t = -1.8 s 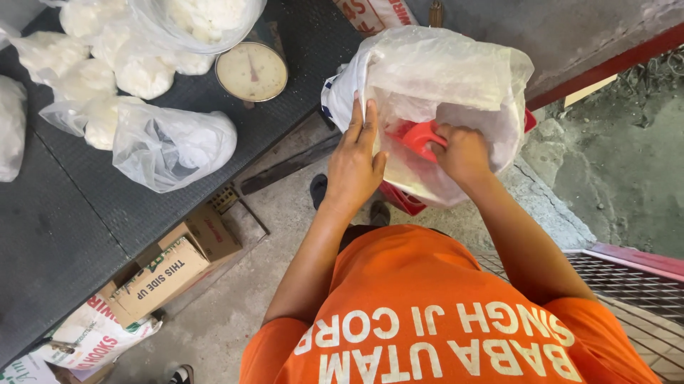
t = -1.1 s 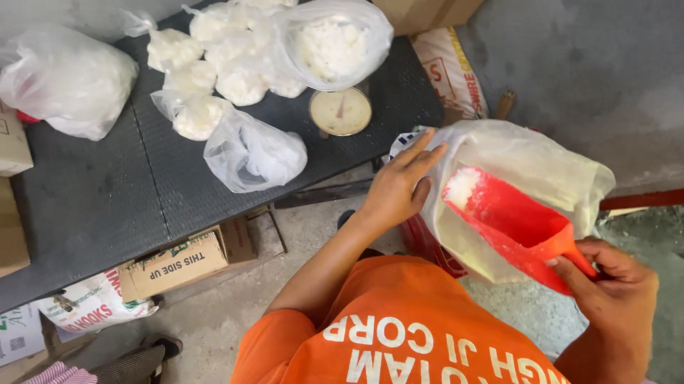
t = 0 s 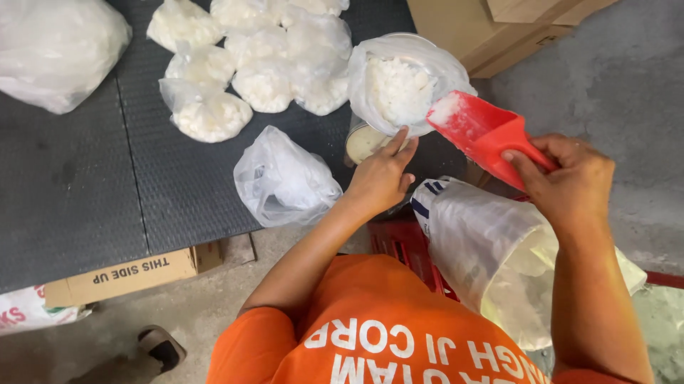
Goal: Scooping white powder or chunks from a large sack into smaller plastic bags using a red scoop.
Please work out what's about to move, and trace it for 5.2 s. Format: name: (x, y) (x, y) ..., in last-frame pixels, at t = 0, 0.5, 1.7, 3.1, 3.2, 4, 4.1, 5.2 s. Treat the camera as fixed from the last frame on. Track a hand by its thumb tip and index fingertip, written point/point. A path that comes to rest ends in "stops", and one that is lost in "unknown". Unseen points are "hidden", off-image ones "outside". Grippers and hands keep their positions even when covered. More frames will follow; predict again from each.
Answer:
red plastic scoop: (484, 134) (444, 108) (503, 138) (597, 242) (603, 255) (502, 236) (496, 231) (479, 229)
large white sack with plastic liner: (511, 261) (511, 261) (511, 261) (511, 261) (511, 261) (529, 223) (527, 222) (531, 232)
left hand: (408, 179)/(413, 138) (408, 184)/(413, 136) (429, 193)/(437, 144) (498, 246)/(526, 205) (498, 248)/(529, 210) (489, 248)/(503, 201) (486, 245)/(501, 201) (484, 237)/(505, 204)
right hand: (514, 155)/(530, 146) (462, 121)/(472, 103) (530, 163)/(549, 154) (620, 278)/(629, 280) (631, 290)/(641, 290) (508, 251)/(520, 244) (503, 245)/(512, 236) (485, 236)/(496, 241)

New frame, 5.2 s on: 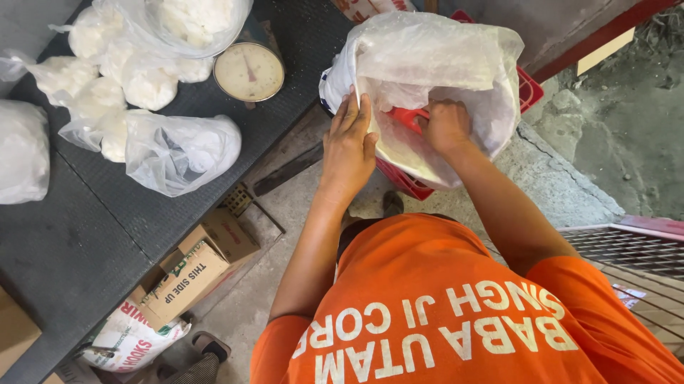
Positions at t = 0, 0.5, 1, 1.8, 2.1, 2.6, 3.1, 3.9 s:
red plastic scoop: (407, 118) (408, 117) (409, 118) (457, 166) (425, 115) (313, 58) (262, 38) (204, 26)
large white sack with plastic liner: (427, 96) (426, 97) (427, 96) (430, 107) (435, 131) stops
left hand: (372, 138)/(364, 95) (373, 137)/(363, 95) (371, 138)/(362, 94) (358, 134)/(350, 101) (319, 141)/(308, 104) (270, 150)/(245, 118) (282, 128)/(244, 89) (286, 127)/(245, 83)
right hand: (415, 122)/(432, 118) (413, 119)/(430, 114) (418, 122)/(424, 116) (492, 189)/(498, 182) (464, 141)/(472, 133) (356, 69)/(365, 58) (298, 42)/(301, 19) (229, 31)/(220, 8)

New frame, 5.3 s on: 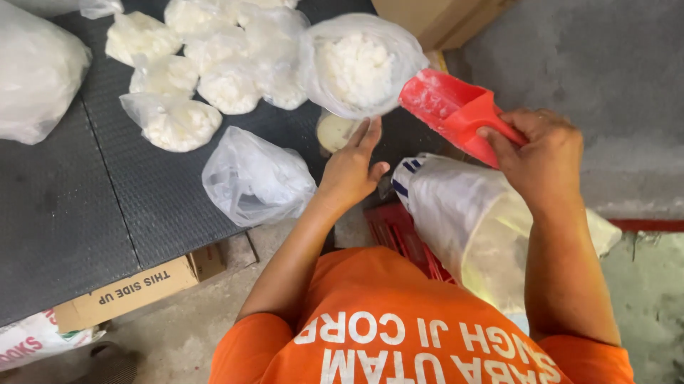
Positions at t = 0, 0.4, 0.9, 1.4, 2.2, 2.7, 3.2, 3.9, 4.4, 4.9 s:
red plastic scoop: (456, 114) (523, 148) (583, 186) (588, 238) (478, 209) (467, 208) (460, 203) (473, 211) (529, 263) (538, 218)
large white sack with plastic liner: (486, 229) (486, 229) (486, 229) (486, 229) (506, 198) (510, 202) (513, 202) (516, 200) (526, 206) (490, 237)
left hand: (384, 168)/(375, 115) (444, 183)/(450, 129) (482, 204)/(499, 164) (490, 181)/(513, 155) (491, 178)/(510, 145) (489, 177)/(508, 145) (489, 179)/(511, 146) (485, 172)/(507, 142) (497, 185)/(518, 159) (453, 174)/(471, 145)
right hand: (489, 135)/(503, 123) (553, 176)/(568, 174) (606, 214)/(619, 214) (617, 271)/(625, 271) (488, 225)/(484, 225) (472, 221)/(477, 209) (468, 212)/(475, 201) (482, 223)/(487, 214) (553, 293)/(557, 289) (573, 258)/(582, 255)

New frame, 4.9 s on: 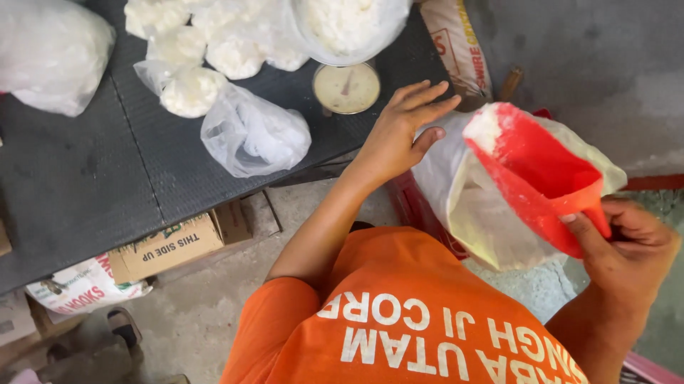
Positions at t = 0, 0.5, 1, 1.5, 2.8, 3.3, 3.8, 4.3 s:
red plastic scoop: (538, 174) (495, 103) (440, 64) (394, 47) (455, 61) (551, 128) (531, 219) (487, 149)
large white sack with plastic liner: (504, 192) (504, 192) (504, 192) (504, 192) (504, 192) (504, 192) (507, 167) (496, 155)
left hand: (442, 132)/(457, 99) (393, 130)/(400, 92) (384, 138)/(387, 99) (387, 139)/(386, 103) (402, 146)/(406, 106) (433, 155)/(444, 116) (457, 163)/(468, 110) (437, 164)/(449, 120)
right hand: (574, 214)/(585, 211) (534, 138)/(544, 137) (480, 85)/(493, 67) (416, 59)/(424, 46) (493, 79)/(504, 73) (582, 161)/(594, 160) (560, 243)/(571, 246) (498, 171)/(512, 157)

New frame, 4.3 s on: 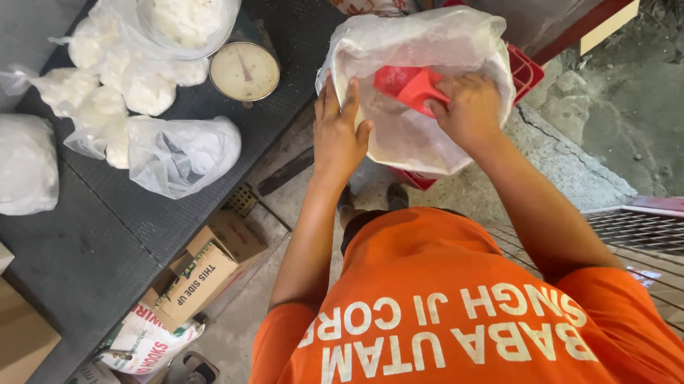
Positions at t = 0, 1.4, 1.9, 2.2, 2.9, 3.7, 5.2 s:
red plastic scoop: (410, 86) (397, 108) (430, 123) (446, 128) (372, 96) (261, 68) (344, 62)
large white sack with plastic liner: (419, 90) (445, 98) (439, 94) (439, 93) (408, 146) stops
left hand: (369, 126)/(354, 80) (373, 135)/(386, 84) (374, 126)/(367, 80) (370, 123)/(363, 82) (276, 137)/(258, 105) (262, 144)/(234, 111) (291, 142)/(275, 103)
right hand: (431, 102)/(437, 82) (402, 112)/(406, 98) (454, 139)/(462, 127) (478, 142)/(488, 132) (414, 112)/(422, 103) (300, 72)/(306, 55) (384, 81)/(393, 77)

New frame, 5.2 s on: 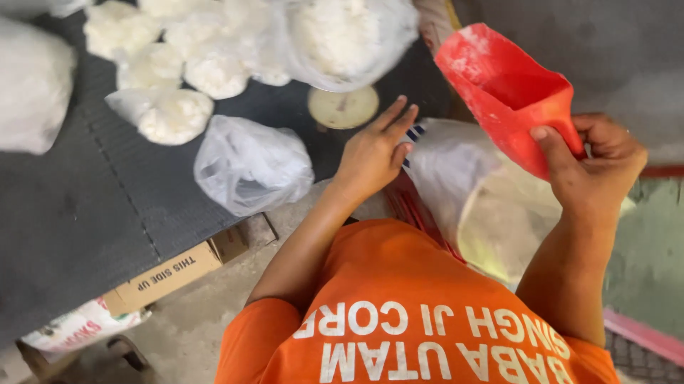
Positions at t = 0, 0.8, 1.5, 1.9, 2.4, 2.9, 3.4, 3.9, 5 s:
red plastic scoop: (510, 98) (532, 216) (475, 154) (477, 160) (448, 172) (454, 146) (448, 151) (460, 150) (471, 164)
large white sack with plastic liner: (494, 201) (494, 201) (490, 164) (489, 164) (494, 160) (503, 163) (505, 164) (505, 167) (499, 162)
left hand: (407, 149)/(416, 108) (470, 154)/(490, 142) (453, 115)/(486, 97) (436, 130)/(479, 105) (428, 124)/(465, 97) (439, 130)/(474, 106) (441, 130)/(475, 107) (440, 137)/(474, 111) (442, 147)/(473, 124)
right hand: (544, 130)/(554, 130) (568, 235)/(575, 230) (491, 158)/(498, 169) (495, 170)/(507, 180) (457, 190)/(464, 183) (472, 144)/(484, 128) (456, 166)/(471, 144) (474, 158)/(483, 142) (481, 162)/(483, 147)

